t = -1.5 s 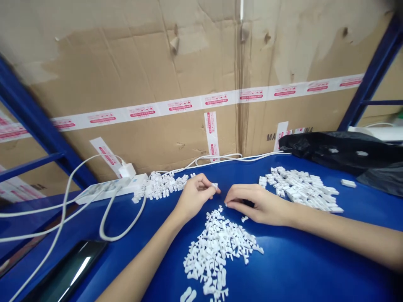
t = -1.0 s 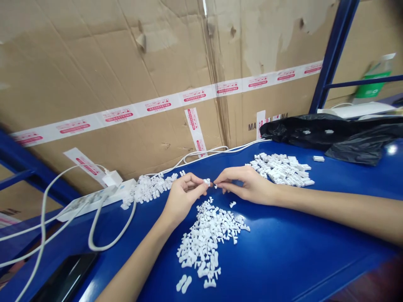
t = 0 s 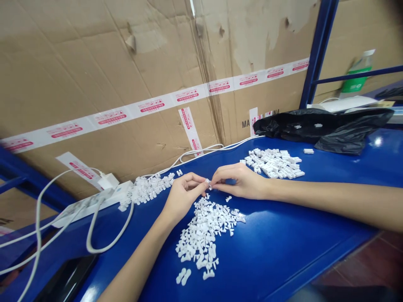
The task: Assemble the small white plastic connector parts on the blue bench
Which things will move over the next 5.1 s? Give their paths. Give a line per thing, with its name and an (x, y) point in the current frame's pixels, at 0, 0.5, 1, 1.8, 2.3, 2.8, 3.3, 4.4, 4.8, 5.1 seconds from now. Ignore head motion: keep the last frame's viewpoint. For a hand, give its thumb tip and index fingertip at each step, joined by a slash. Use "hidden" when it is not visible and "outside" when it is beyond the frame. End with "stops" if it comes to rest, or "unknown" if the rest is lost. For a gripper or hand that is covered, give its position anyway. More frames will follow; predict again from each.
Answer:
white plastic connector housing: (208, 182) (207, 182) (207, 181) (209, 181) (209, 183) (210, 183) (209, 184) (184, 178) stops
left hand: (212, 183)/(207, 184) (213, 184)/(209, 185) (214, 187)/(209, 183) (214, 185)/(211, 182) (210, 187)/(212, 188) (210, 189)/(212, 192) (210, 190)/(210, 194) (174, 174)/(174, 176) (161, 180)/(162, 179) (165, 178)/(168, 175)
right hand: (215, 188)/(212, 190) (214, 187)/(212, 189) (215, 186)/(215, 187) (214, 186)/(214, 187) (214, 188)/(215, 190) (215, 187)/(217, 189) (214, 188)/(214, 189) (222, 173)/(222, 174) (228, 167)/(236, 166) (231, 163)/(238, 157)

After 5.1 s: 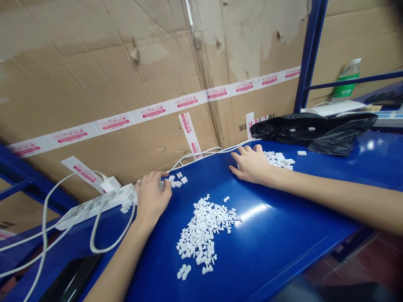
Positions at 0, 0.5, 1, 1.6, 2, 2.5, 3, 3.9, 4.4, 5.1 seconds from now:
white plastic connector housing: hidden hidden (229, 167) (220, 178) (214, 186) (216, 185) (215, 188) stops
small white plastic lever: hidden hidden hidden hidden hidden hidden hidden hidden (211, 195) (206, 185)
left hand: (166, 180)/(169, 177) (209, 189)/(208, 187) (210, 196)/(210, 201) (213, 197)/(209, 203) (213, 200)/(212, 202) (212, 200)/(211, 203) (213, 201)/(209, 202) (213, 201)/(213, 205) (214, 195)/(212, 199) (210, 186)/(206, 184)
right hand: (229, 165)/(236, 160) (236, 162)/(243, 162) (230, 167)/(228, 168) (222, 183)/(215, 179) (219, 189)/(210, 188) (221, 189)/(213, 188) (220, 193)/(210, 191) (219, 193)/(211, 191) (220, 193)/(211, 191) (219, 192)/(205, 183)

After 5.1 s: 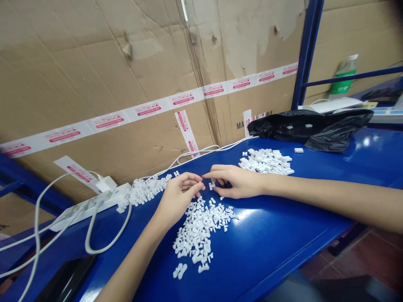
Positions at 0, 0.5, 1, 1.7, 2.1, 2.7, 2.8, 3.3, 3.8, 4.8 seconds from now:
white plastic connector housing: (212, 185) (212, 181) (209, 180) (209, 184) (209, 184) (208, 184) (208, 184) (197, 179) (200, 180) (204, 182)
small white plastic lever: (222, 198) (222, 198) (222, 198) (222, 198) (222, 198) (222, 198) (222, 198) (220, 195) (213, 193) (207, 186)
left hand: (206, 184)/(203, 182) (204, 183)/(203, 181) (209, 185)/(203, 182) (212, 190)/(205, 187) (211, 189)/(205, 187) (211, 187)/(205, 181) (211, 188)/(208, 186) (199, 183)/(193, 185) (202, 183)/(197, 185) (207, 187)/(204, 188)
right hand: (216, 190)/(202, 182) (213, 187)/(212, 185) (211, 186)/(207, 182) (210, 191)/(206, 186) (210, 191)/(208, 187) (211, 189)/(208, 188) (210, 190)/(207, 187) (221, 201)/(220, 198) (217, 196)/(215, 199) (211, 189)/(207, 191)

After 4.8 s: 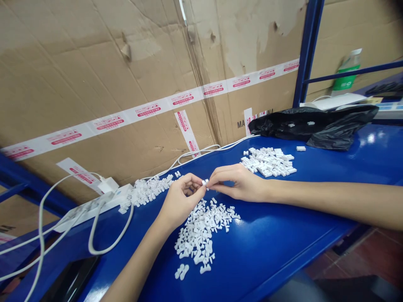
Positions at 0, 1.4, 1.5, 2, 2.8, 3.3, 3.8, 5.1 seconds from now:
white plastic connector housing: hidden hidden hidden hidden (231, 170) (231, 170) (227, 174) (217, 184)
left hand: (208, 187)/(205, 188) (209, 188)/(207, 190) (209, 189)/(207, 189) (209, 192)/(208, 191) (159, 180)/(158, 184) (188, 178)/(188, 174) (216, 197)/(220, 200) (207, 187)/(207, 193)
right hand: (212, 189)/(208, 192) (214, 188)/(207, 186) (214, 187)/(208, 186) (212, 189)/(207, 188) (219, 173)/(227, 159) (219, 171)/(232, 167) (224, 176)/(230, 177) (213, 182)/(215, 188)

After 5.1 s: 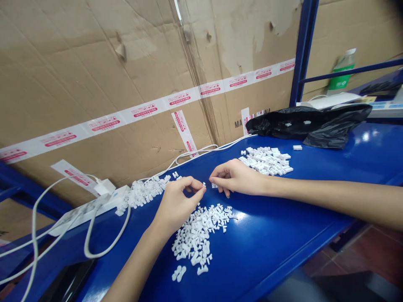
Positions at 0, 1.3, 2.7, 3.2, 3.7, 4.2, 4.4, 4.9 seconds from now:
right hand: (211, 182)/(213, 188) (209, 189)/(205, 184) (209, 193)/(208, 185) (208, 192)/(206, 185) (208, 192)/(207, 185) (210, 192)/(207, 184) stops

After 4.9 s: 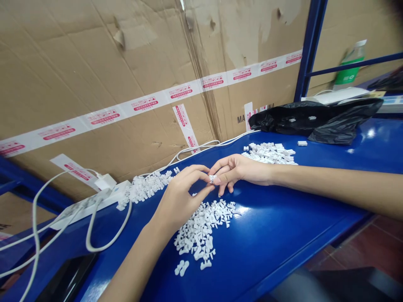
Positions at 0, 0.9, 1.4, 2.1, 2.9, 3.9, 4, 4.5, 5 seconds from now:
white plastic connector housing: (212, 179) (202, 178) (205, 179) (207, 180) (208, 179) (211, 180) stops
small white plastic lever: hidden hidden (221, 188) (212, 177) (212, 178) hidden hidden hidden hidden
left hand: (212, 185)/(212, 184) (202, 181)/(205, 178) (205, 184)/(207, 173) (209, 185)/(208, 170) (209, 184)/(212, 174) (210, 187)/(218, 175) stops
right hand: (215, 185)/(208, 178) (241, 208)/(227, 202) (224, 195)/(219, 191) (211, 182)/(211, 178) (210, 183)/(214, 183) (211, 186)/(214, 176) (211, 187)/(214, 178) (212, 188)/(211, 189) (216, 185)/(214, 188)

